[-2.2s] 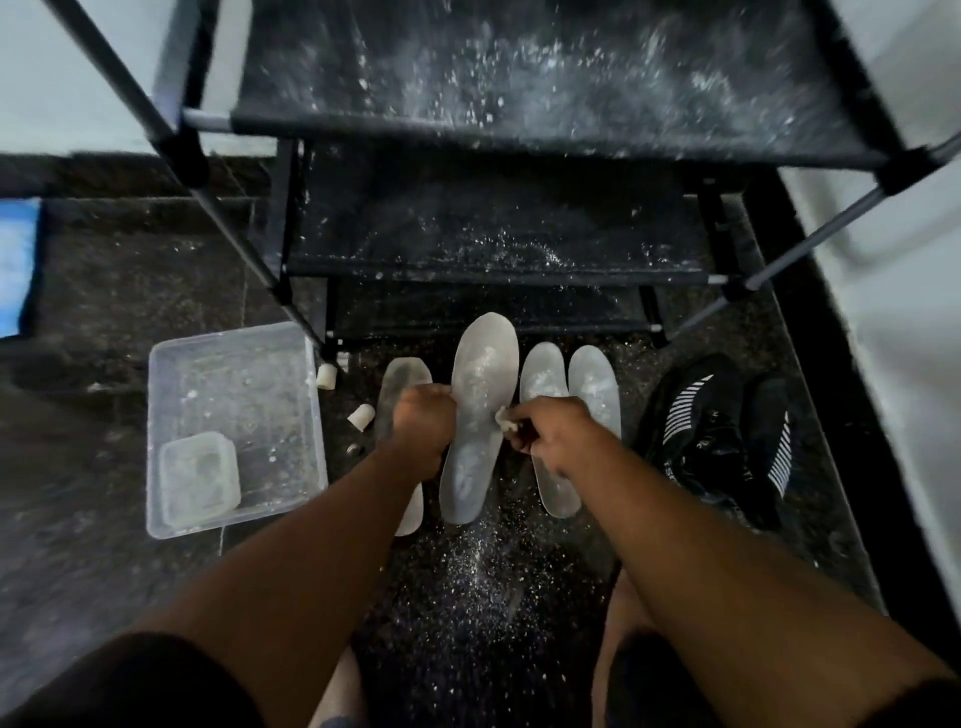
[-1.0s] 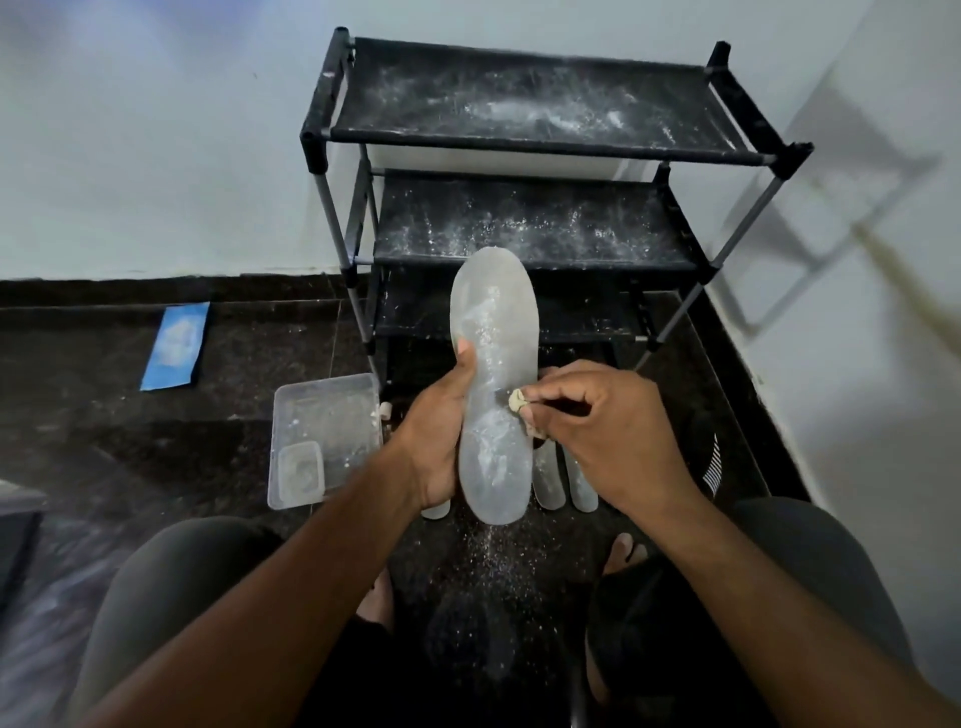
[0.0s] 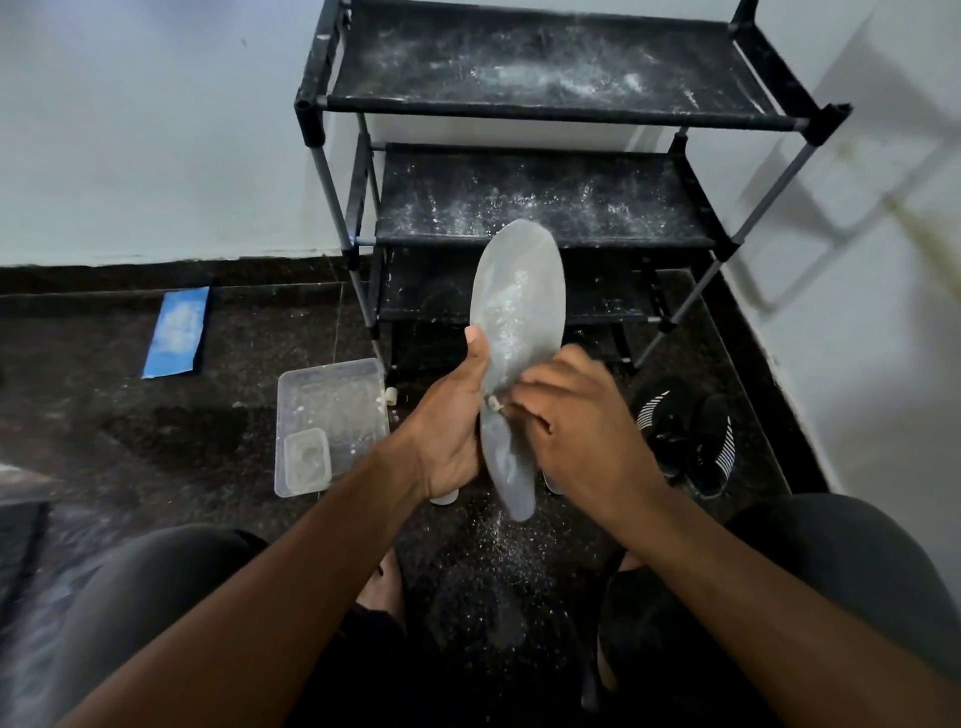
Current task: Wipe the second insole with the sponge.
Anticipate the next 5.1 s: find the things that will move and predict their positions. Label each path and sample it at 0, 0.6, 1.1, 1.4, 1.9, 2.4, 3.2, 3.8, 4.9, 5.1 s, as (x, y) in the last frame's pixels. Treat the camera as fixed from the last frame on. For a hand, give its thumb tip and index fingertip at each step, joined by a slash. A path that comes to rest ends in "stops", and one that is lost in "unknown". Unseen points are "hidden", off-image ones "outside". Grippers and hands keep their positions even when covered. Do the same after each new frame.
translucent gray insole: (514, 360) (499, 360) (507, 354) (499, 345) (507, 357) (498, 355) (510, 358) (497, 353) (513, 377) (511, 369)
small off-white sponge piece: (495, 402) (497, 391) (491, 428) (495, 431) (493, 440) (482, 439) (477, 422) (471, 435) (497, 404) (505, 403)
left hand: (477, 334)/(541, 363) (465, 322)/(531, 352) (470, 322)/(546, 362) (463, 314)/(550, 351) (474, 322)/(562, 367) (464, 320)/(549, 362) (483, 328)/(557, 366) (464, 323)/(551, 368) (494, 339)/(542, 374) (488, 334)/(539, 367)
right hand: (504, 405)/(497, 403) (500, 397)/(491, 390) (491, 438)/(484, 437) (493, 440)/(487, 433) (497, 445)/(493, 436) (487, 442)/(482, 439) (488, 422)/(486, 420) (484, 444)/(480, 436) (507, 409)/(503, 401) (510, 407)/(506, 396)

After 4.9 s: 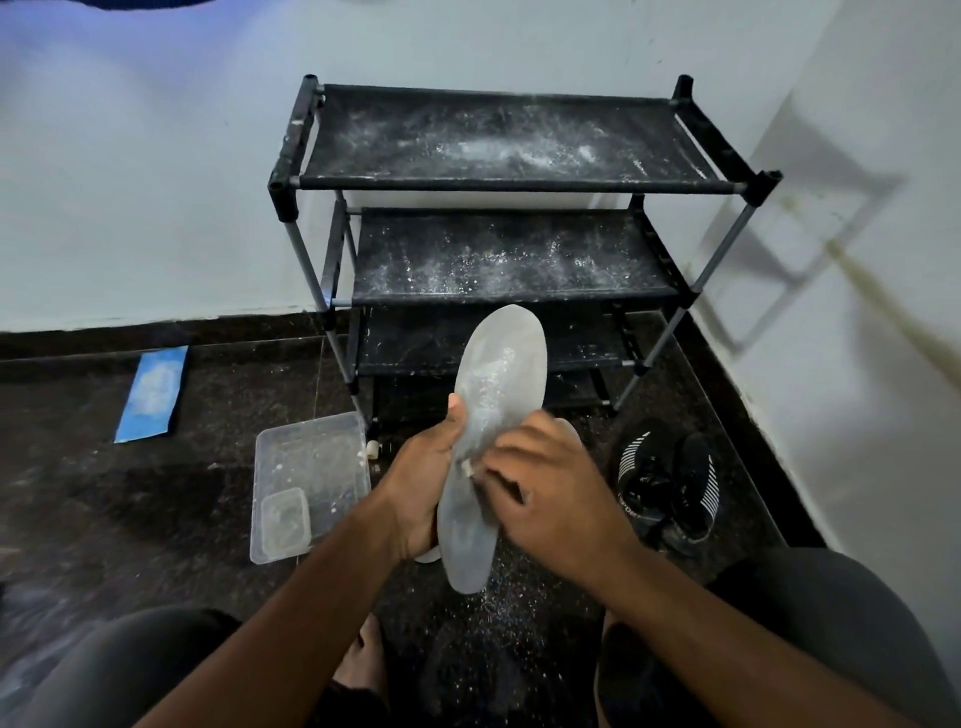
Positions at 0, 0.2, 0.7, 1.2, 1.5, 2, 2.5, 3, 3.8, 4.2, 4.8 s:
translucent gray insole: (486, 435) (483, 428) (480, 441) (484, 448) (490, 451) (477, 428) (476, 422) (486, 401) (480, 391) (495, 374) (501, 366)
small off-white sponge piece: (468, 467) (477, 464) (477, 457) (495, 438) (523, 397) (461, 464) (476, 436) (461, 435) (474, 440) (494, 410) (470, 438)
left hand: (465, 399)/(516, 430) (459, 394)/(512, 424) (476, 401)/(512, 425) (473, 401)/(515, 427) (481, 416)/(505, 427) (460, 389)/(503, 422) (441, 377)/(515, 415) (466, 385)/(516, 407) (455, 377)/(509, 395) (463, 381)/(515, 395) (461, 382)/(517, 398)
right hand: (479, 471)/(475, 463) (482, 469)/(479, 457) (485, 466)/(487, 461) (502, 447)/(500, 438) (529, 404)/(526, 393) (471, 467)/(469, 465) (480, 443)/(483, 433) (478, 459)/(455, 423) (484, 439)/(484, 433) (499, 417)/(502, 403) (474, 430)/(470, 427)

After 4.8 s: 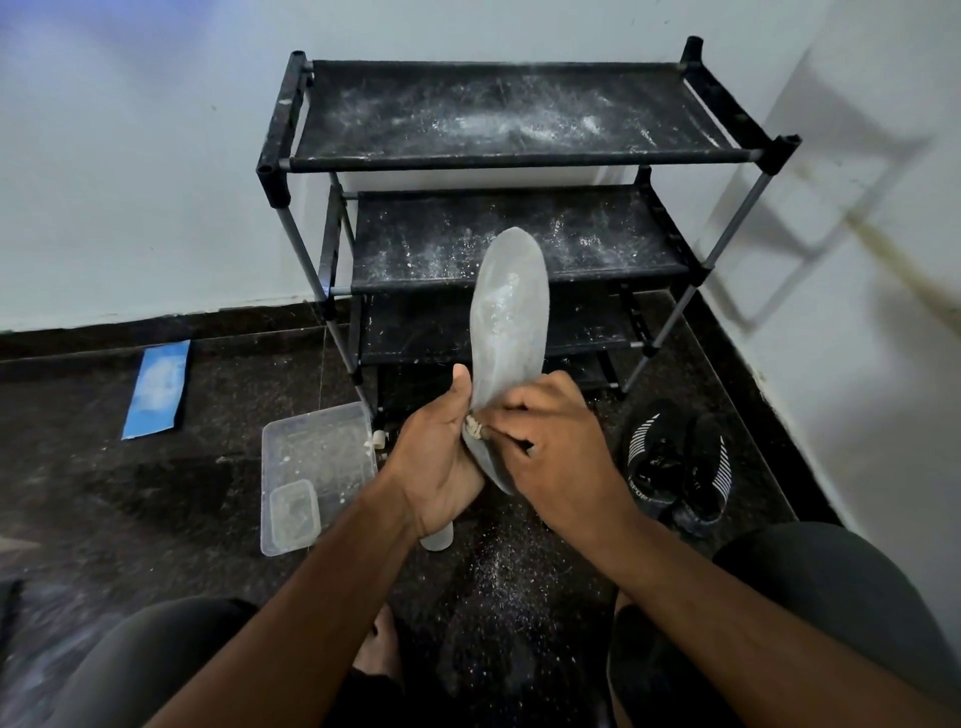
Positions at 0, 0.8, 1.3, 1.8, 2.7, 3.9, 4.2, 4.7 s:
translucent gray insole: (506, 353) (525, 376) (508, 368) (497, 368) (476, 366) (465, 380) stops
small off-white sponge piece: (476, 428) (513, 383) (470, 432) (453, 459) (466, 436) (478, 443) (469, 454) (452, 471)
left hand: (465, 370)/(524, 385) (499, 382)/(547, 390) (489, 378)/(531, 386) (480, 376)/(533, 387) (453, 368)/(512, 376) (444, 362)/(519, 376) stops
right hand: (480, 420)/(476, 417) (521, 391)/(517, 383) (481, 435)/(479, 436) (475, 454)/(461, 452) (472, 459)/(473, 442) (485, 446)/(481, 433) (483, 453)/(479, 446) (461, 476)/(473, 490)

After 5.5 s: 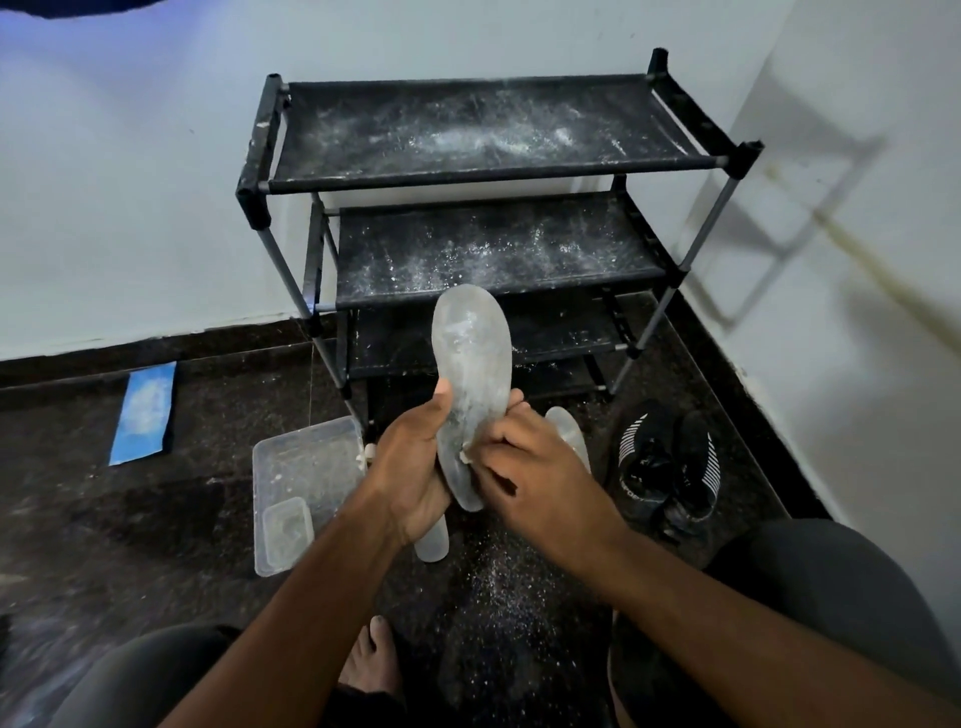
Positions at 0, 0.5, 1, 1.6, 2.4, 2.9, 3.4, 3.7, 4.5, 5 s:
translucent gray insole: (475, 389) (485, 392) (487, 394) (493, 402) (469, 397) (462, 395) (486, 395) (494, 385) (510, 397) (510, 389)
small off-white sponge piece: (466, 455) (492, 419) (494, 412) (511, 395) (491, 429) (472, 465) (495, 420) (496, 421) (463, 456) (467, 444)
left hand: (450, 385)/(506, 400) (470, 392)/(512, 403) (473, 394)/(512, 403) (479, 403)/(519, 410) (452, 392)/(495, 403) (443, 386)/(494, 401) (460, 390)/(506, 401) (469, 395)/(520, 407) (489, 405)/(524, 422) (486, 406)/(527, 417)
right hand: (474, 455)/(474, 457) (497, 425)/(497, 417) (503, 413)/(503, 405) (514, 400)/(514, 391) (496, 432)/(491, 424) (476, 463)/(478, 467) (500, 420)/(498, 410) (517, 425)/(500, 423) (467, 452)/(464, 457) (470, 436)/(464, 444)

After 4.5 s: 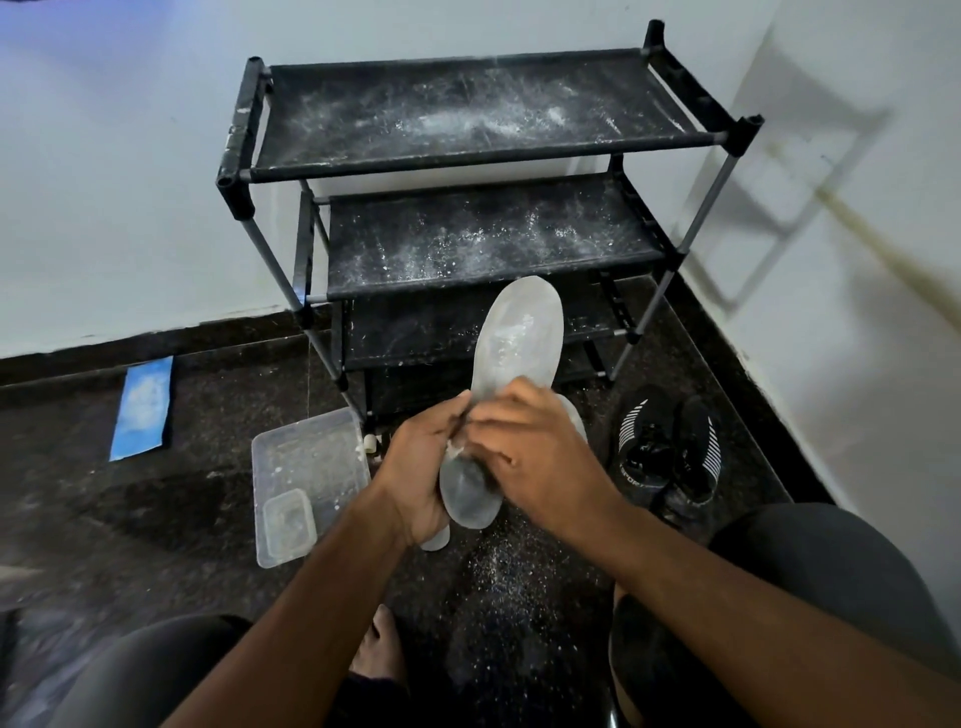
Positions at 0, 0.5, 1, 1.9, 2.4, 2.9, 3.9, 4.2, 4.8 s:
translucent gray insole: (503, 386) (502, 378) (498, 377) (471, 365) (459, 369) (472, 378) (493, 406) (485, 406) (493, 421)
small off-white sponge piece: (455, 447) (459, 434) (448, 452) (422, 481) (443, 471) (475, 393) (483, 403) (474, 425) (465, 431)
left hand: (482, 395)/(517, 412) (479, 395)/(520, 406) (473, 400)/(512, 412) (450, 376)/(506, 384) (443, 370)/(503, 373) (450, 376)/(499, 373) (459, 370)/(521, 397) (462, 373)/(516, 395) (459, 374)/(526, 406)
right hand: (459, 443)/(456, 448) (462, 427)/(457, 435) (453, 440)/(448, 452) (433, 476)/(431, 476) (452, 470)/(453, 471) (486, 397)/(481, 376) (497, 406)/(488, 400) (484, 426)/(471, 423) (474, 430)/(465, 430)

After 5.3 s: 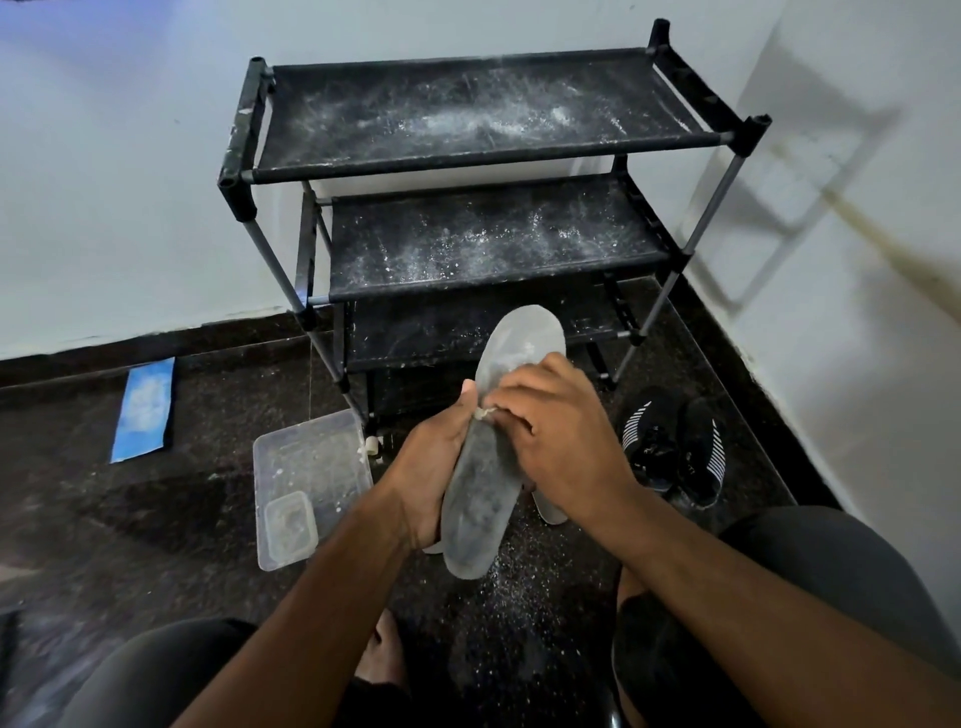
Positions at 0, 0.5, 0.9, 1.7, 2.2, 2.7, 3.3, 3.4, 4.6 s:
translucent gray insole: (493, 435) (488, 401) (492, 408) (479, 412) (464, 418) (468, 401) (457, 401) (470, 397) (489, 436)
small off-white sponge piece: (482, 413) (449, 467) (460, 451) (501, 407) (475, 460) (484, 440) (471, 470) (482, 422) (497, 405)
left hand: (480, 385)/(536, 410) (468, 386)/(526, 408) (472, 388)/(525, 411) (459, 378)/(502, 401) (445, 378)/(489, 403) (458, 381)/(490, 404) (447, 376)/(482, 400) (462, 379)/(490, 401) (488, 455)/(518, 438)
right hand: (490, 410)/(486, 413) (458, 459)/(447, 464) (469, 441)/(460, 450) (508, 410)/(497, 401) (476, 460)/(465, 451) (488, 440)/(479, 438) (477, 465)/(463, 462) (491, 427)/(482, 410) (504, 408)/(500, 406)

